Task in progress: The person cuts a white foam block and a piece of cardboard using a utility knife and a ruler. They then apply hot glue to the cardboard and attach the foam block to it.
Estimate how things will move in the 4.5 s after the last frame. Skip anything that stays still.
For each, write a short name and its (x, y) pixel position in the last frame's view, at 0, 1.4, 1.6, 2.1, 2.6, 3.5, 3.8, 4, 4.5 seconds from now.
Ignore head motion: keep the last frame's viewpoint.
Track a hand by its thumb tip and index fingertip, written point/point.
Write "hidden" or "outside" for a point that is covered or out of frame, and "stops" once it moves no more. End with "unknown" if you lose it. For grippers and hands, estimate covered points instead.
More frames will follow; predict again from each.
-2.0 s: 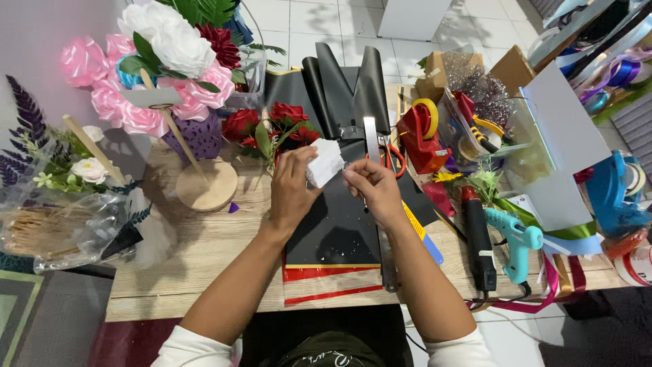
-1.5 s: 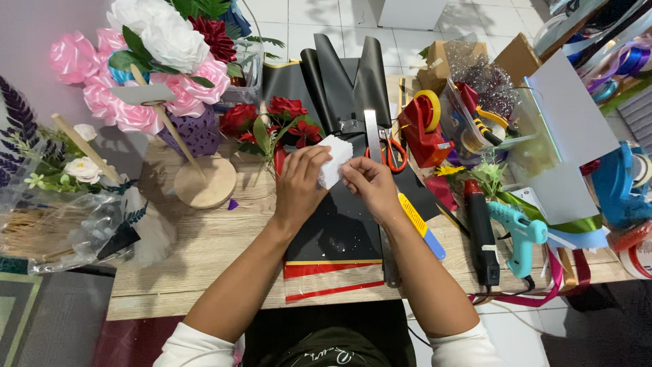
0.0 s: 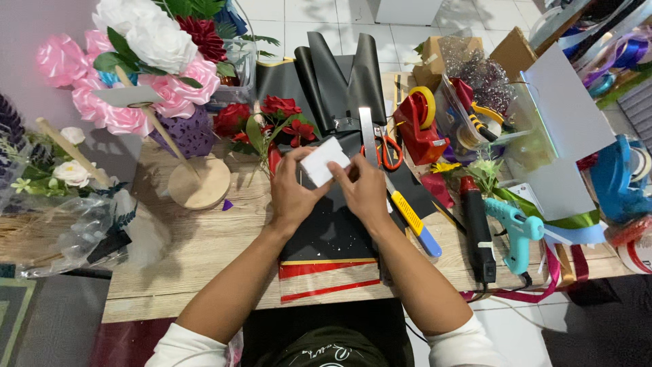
white foam block: (325, 162) (330, 174) (338, 179) (345, 180) (332, 166) (326, 167) (335, 168) (341, 176) (346, 188)
left hand: (331, 179)/(309, 152) (330, 194)/(323, 159) (334, 199)/(331, 166) (342, 201)/(340, 176) (332, 186)/(322, 159) (334, 186)/(313, 155) (337, 190)/(319, 147) (341, 197)/(327, 151) (342, 207)/(337, 170)
right hand: (328, 163)/(347, 177) (389, 149)/(399, 136) (440, 132)/(452, 131) (443, 129)/(441, 135) (397, 153)/(396, 147) (335, 172)/(364, 152) (341, 190)/(353, 151) (346, 201)/(357, 162) (350, 212)/(358, 167)

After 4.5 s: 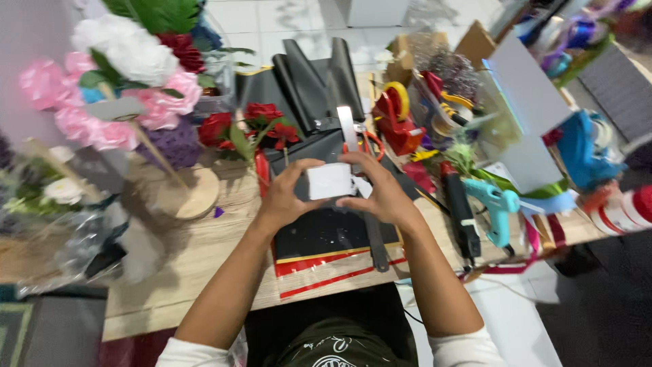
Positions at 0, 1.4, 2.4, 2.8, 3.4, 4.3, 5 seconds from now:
brown cardboard piece: hidden hidden hidden hidden hidden (489, 48) (513, 72)
translucent white wrapping sheet: (527, 102) (527, 102) (527, 102) (527, 102) (527, 102) (522, 102) (508, 101)
left hand: (329, 200)/(320, 165) (329, 195)/(321, 162) (328, 190)/(314, 158) (328, 197)/(316, 166) (331, 190)/(309, 147) (456, 171)/(462, 151) (492, 159)/(505, 128)
right hand: (337, 203)/(339, 159) (357, 172)/(358, 163) (321, 181)/(317, 162) (324, 195)/(329, 163) (340, 183)/(354, 147) (530, 131)/(520, 120) (535, 112)/(543, 108)

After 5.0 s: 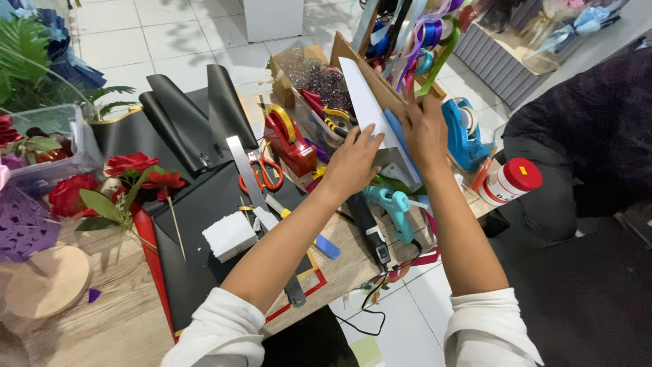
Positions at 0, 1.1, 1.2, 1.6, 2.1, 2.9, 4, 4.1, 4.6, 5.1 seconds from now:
white foam block: (229, 236) hidden hidden (229, 223) (241, 244) (147, 303) (138, 312) stops
brown cardboard piece: (375, 82) (202, 247) (166, 288) (123, 358) (207, 296) (210, 295) stops
translucent white wrapping sheet: (372, 112) (386, 112) stops
left hand: (377, 167)/(381, 136) (80, 291)/(83, 255) (48, 346)/(52, 318) outside outside/(95, 356) (123, 359)/(54, 333) (125, 337)/(92, 302) (126, 340)/(97, 306) (64, 321)/(103, 301) (127, 307)/(129, 293)
right hand: (404, 115)/(408, 111) (309, 186)/(296, 183) (277, 212)/(266, 198) (234, 241)/(227, 215) (241, 241)/(229, 232) (136, 293)/(139, 285) (131, 302)/(136, 297) (128, 306)/(133, 300) (163, 320)/(115, 294) (194, 308)/(157, 272)

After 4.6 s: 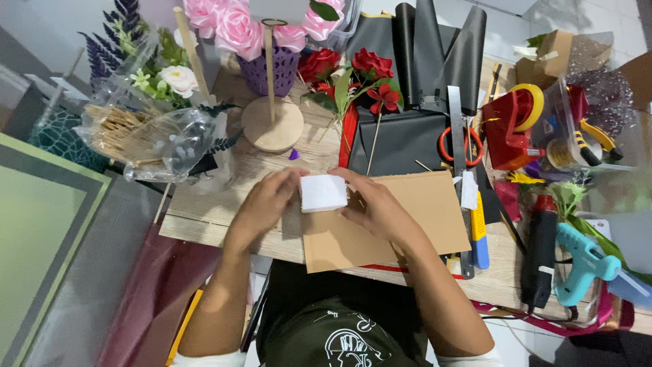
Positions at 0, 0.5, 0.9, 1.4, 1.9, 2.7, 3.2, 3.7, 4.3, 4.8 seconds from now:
white foam block: (323, 193) (322, 191) (326, 190) (324, 192) (324, 191) (324, 190) (322, 192) (323, 190) (334, 194) (348, 185)
brown cardboard piece: (385, 221) (387, 221) (386, 208) stops
yellow and blue utility knife: (478, 226) (478, 226) (478, 226) (477, 215) (422, 215) (349, 207) (351, 201) (350, 212) (387, 229) (433, 238)
left hand: (299, 168)/(310, 169) (333, 188)/(327, 175) (337, 185)/(326, 174) (336, 190)/(323, 178) (337, 185)/(322, 174) (337, 189)/(324, 177) (336, 189)/(322, 177) (335, 188)/(321, 174) (336, 190)/(333, 183) (346, 206)/(358, 175)
right hand: (343, 214)/(329, 171) (360, 221)/(356, 174) (360, 214)/(357, 188) (471, 232)/(486, 216) (415, 231)/(420, 211) (359, 246)/(358, 206) (365, 237)/(358, 201) (365, 250)/(358, 213) (391, 259)/(394, 226) (432, 251)/(435, 219)

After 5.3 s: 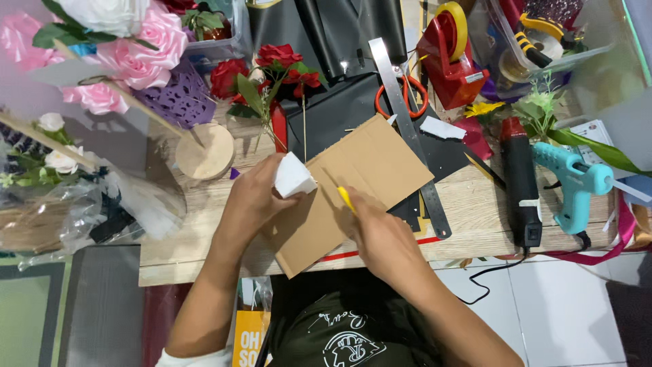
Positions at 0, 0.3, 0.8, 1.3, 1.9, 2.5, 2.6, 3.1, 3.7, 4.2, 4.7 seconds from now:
white foam block: (293, 176) (294, 174) (299, 172) (294, 183) (329, 171) (338, 165) (337, 165) (340, 169) (377, 156) (388, 150) (367, 162)
brown cardboard piece: (341, 194) (341, 194) (341, 194) (339, 202) (325, 208) (329, 204) (329, 204) (329, 204) (323, 205) stops
yellow and blue utility knife: (345, 198) (318, 186) (332, 212) (384, 179) (376, 188) (352, 180) (351, 179) (360, 201) (402, 179) (376, 163) (394, 199)
left hand: (297, 200)/(288, 157) (299, 200)/(291, 158) (302, 195)/(292, 159) (293, 208)/(297, 149) (311, 192)/(325, 137) (318, 189)/(326, 143) (318, 190)/(327, 142) (319, 189)/(327, 137) (354, 176)/(364, 128) (355, 175)/(361, 130) (352, 178)/(356, 125)
right hand: (357, 231)/(351, 193) (340, 213)/(331, 181) (352, 247)/(340, 206) (375, 191)/(385, 168) (366, 195)/(375, 177) (362, 206)/(355, 173) (362, 205)/(355, 175) (374, 233)/(369, 198) (405, 205)/(404, 175) (390, 187)/(384, 161) (396, 220)/(401, 188)

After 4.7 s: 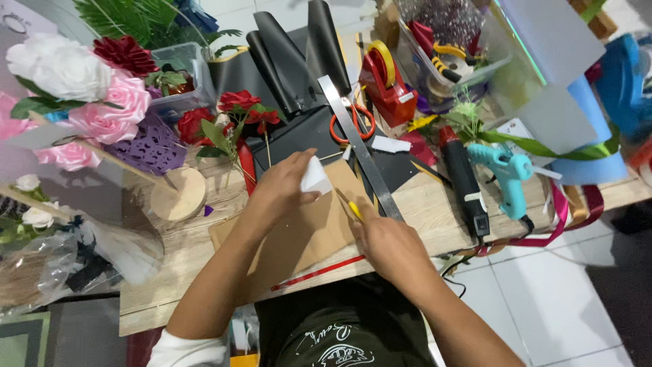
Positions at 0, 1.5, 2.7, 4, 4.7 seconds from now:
white foam block: (315, 176) (130, 231) stops
brown cardboard piece: (293, 230) (300, 216) (294, 179) (304, 177) (306, 174)
yellow and blue utility knife: (354, 210) (400, 187) (369, 259) (311, 188) (256, 195)
steel ruler: (366, 159) (372, 160) (316, 229) (300, 245) (302, 245)
left hand: (318, 198)/(314, 150) (260, 265)/(240, 240) (260, 228)/(225, 200) (276, 231)/(248, 199) (277, 235)/(248, 198)
right hand: (358, 229)/(361, 200) (383, 216)/(404, 212) (352, 276)/(358, 278) (303, 179)/(299, 188) (264, 206)/(261, 187)

